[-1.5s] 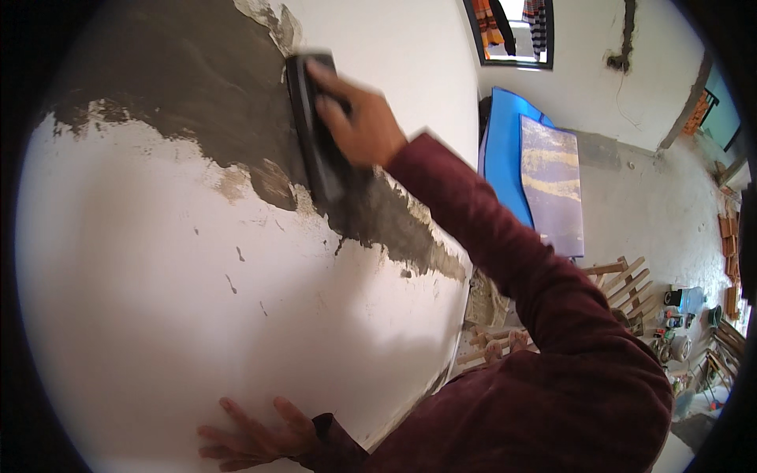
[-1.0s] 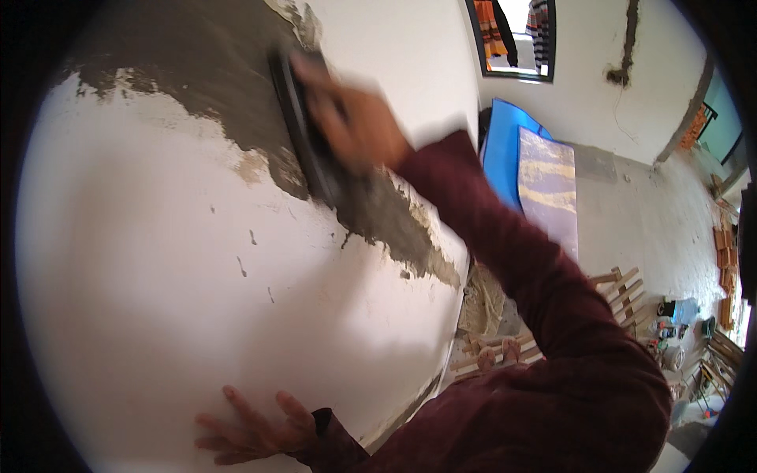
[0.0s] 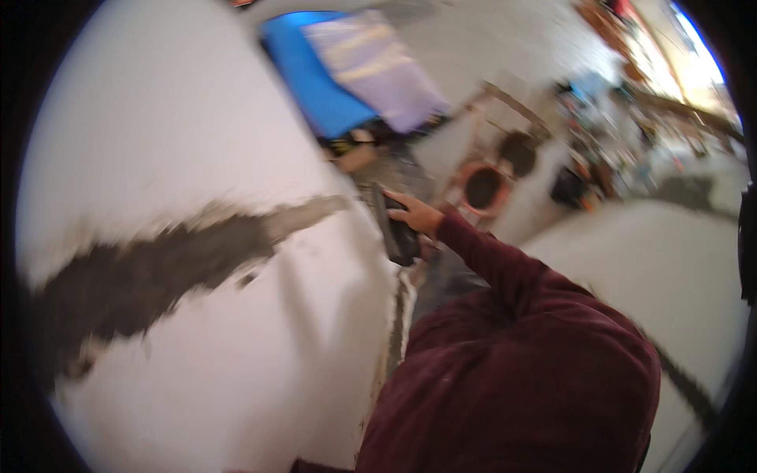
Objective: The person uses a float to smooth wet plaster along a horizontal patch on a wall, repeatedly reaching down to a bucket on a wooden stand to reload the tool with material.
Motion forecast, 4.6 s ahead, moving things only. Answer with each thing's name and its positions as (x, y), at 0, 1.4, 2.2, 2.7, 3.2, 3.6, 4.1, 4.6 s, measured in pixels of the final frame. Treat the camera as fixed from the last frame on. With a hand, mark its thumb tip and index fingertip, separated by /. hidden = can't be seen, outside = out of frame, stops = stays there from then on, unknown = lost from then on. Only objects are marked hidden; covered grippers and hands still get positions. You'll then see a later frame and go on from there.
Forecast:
black plastering float: (395, 225) (539, 184) (98, 306) (83, 310) hidden (48, 325) (73, 297) (74, 283)
left hand: (228, 466)/outside (275, 399)/(241, 400) outside unknown
right hand: (388, 215)/(382, 192) (541, 178)/(534, 176) (111, 293)/(70, 288) (82, 292)/(52, 305) unknown

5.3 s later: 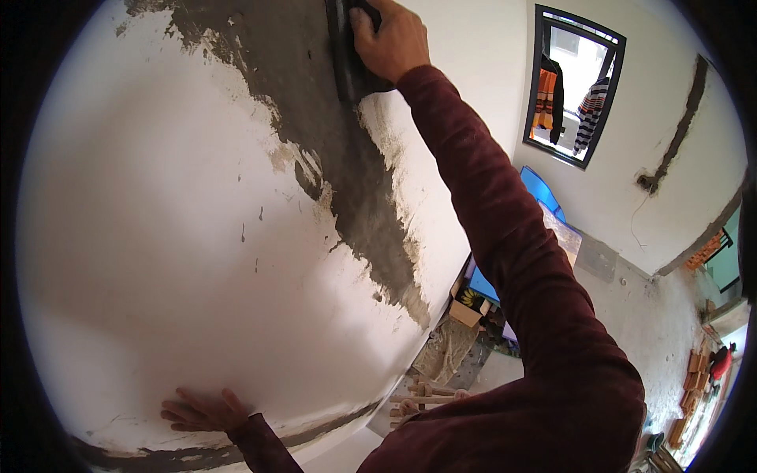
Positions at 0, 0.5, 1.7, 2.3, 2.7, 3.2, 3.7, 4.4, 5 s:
black plastering float: (358, 41) (322, 12) (314, 111) (336, 214) (474, 271) (518, 443) (530, 435) (530, 456) (491, 337)
right hand: (364, 45)/(362, 17) (320, 3)/outside (323, 114)/(323, 71) (347, 193)/(338, 154) (472, 247)/(469, 234) (521, 437)/(533, 432) (537, 434)/(540, 436) (534, 461)/(534, 457) (488, 348)/(503, 307)

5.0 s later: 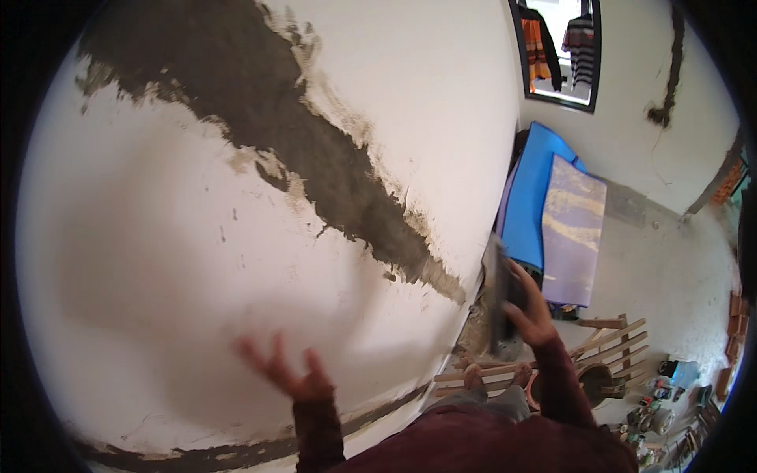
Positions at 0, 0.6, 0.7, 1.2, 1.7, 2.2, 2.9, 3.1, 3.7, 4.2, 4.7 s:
black plastering float: (505, 296) (320, 104) (319, 184) (323, 109) (324, 197) (334, 161) (323, 140) (307, 145) (313, 121) (301, 176) (281, 150)
left hand: (306, 351)/(274, 334) (234, 388)/(199, 391) (235, 386)/(196, 391) (237, 382)/(197, 395) unknown
right hand: (503, 308)/(513, 262) (330, 119)/(328, 84) (332, 171)/(317, 134) (331, 132)/(329, 96) (335, 185)/(325, 148) (346, 168)/(345, 131) (328, 135)/(325, 98) (318, 138)/(310, 101) (320, 115)/(315, 80) (307, 168)/(292, 129) (289, 134)/(271, 97)

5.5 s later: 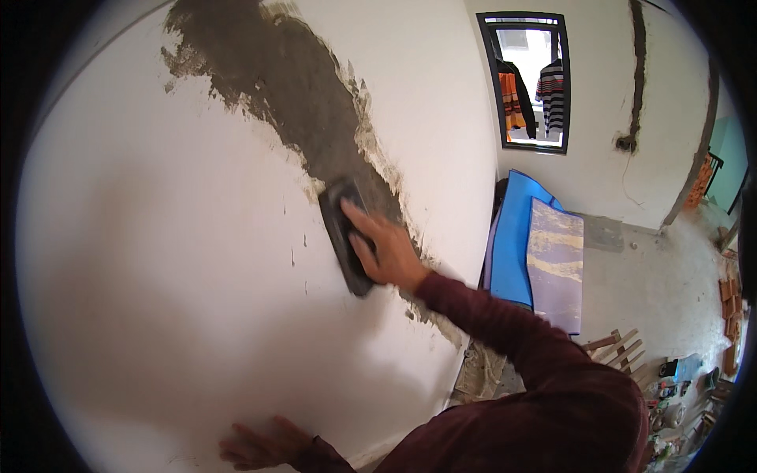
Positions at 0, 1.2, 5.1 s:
black plastering float: (350, 236) (518, 338) (576, 442)
right hand: (355, 205)/(345, 170) (518, 336)/(517, 322) (584, 437)/(582, 439)

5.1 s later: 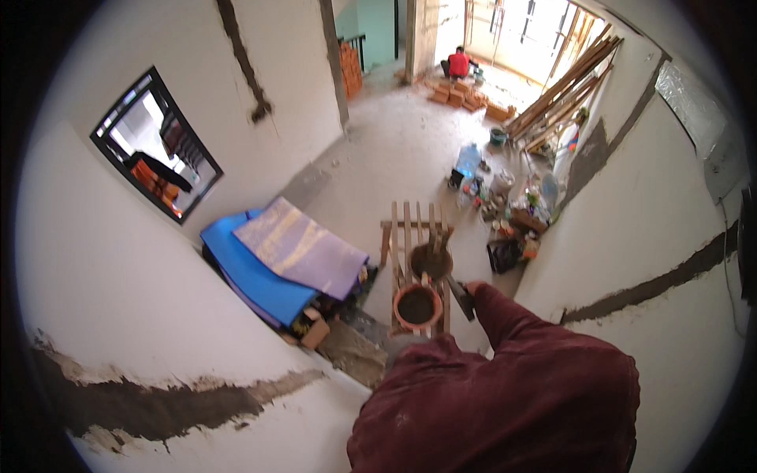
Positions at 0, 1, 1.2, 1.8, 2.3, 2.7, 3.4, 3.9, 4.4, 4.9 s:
black plastering float: (461, 298) (445, 288) (440, 274) (459, 279) (397, 308) (156, 411) (89, 421) hidden (65, 384) (107, 405)
right hand: (459, 290)/(462, 291) (447, 282)/(448, 277) (442, 270)/(445, 268) (459, 276)/(459, 275) (399, 295)/(382, 301) (159, 406)/(130, 380) (107, 418)/(80, 403) unknown

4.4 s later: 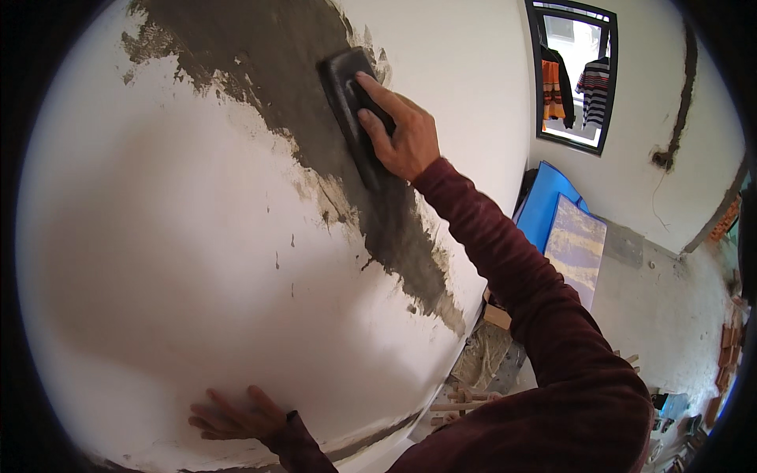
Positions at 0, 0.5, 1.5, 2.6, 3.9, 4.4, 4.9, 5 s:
black plastering float: (358, 116) (376, 178) (386, 159) (361, 159) (363, 174) (358, 228) (354, 220) (382, 118)
right hand: (374, 139)/(372, 101) (387, 184)/(382, 149) (389, 178)/(390, 141) (363, 156)/(351, 117) (370, 147)/(364, 105) (361, 210)/(347, 169) (362, 204)/(354, 162) (377, 129)/(381, 91)

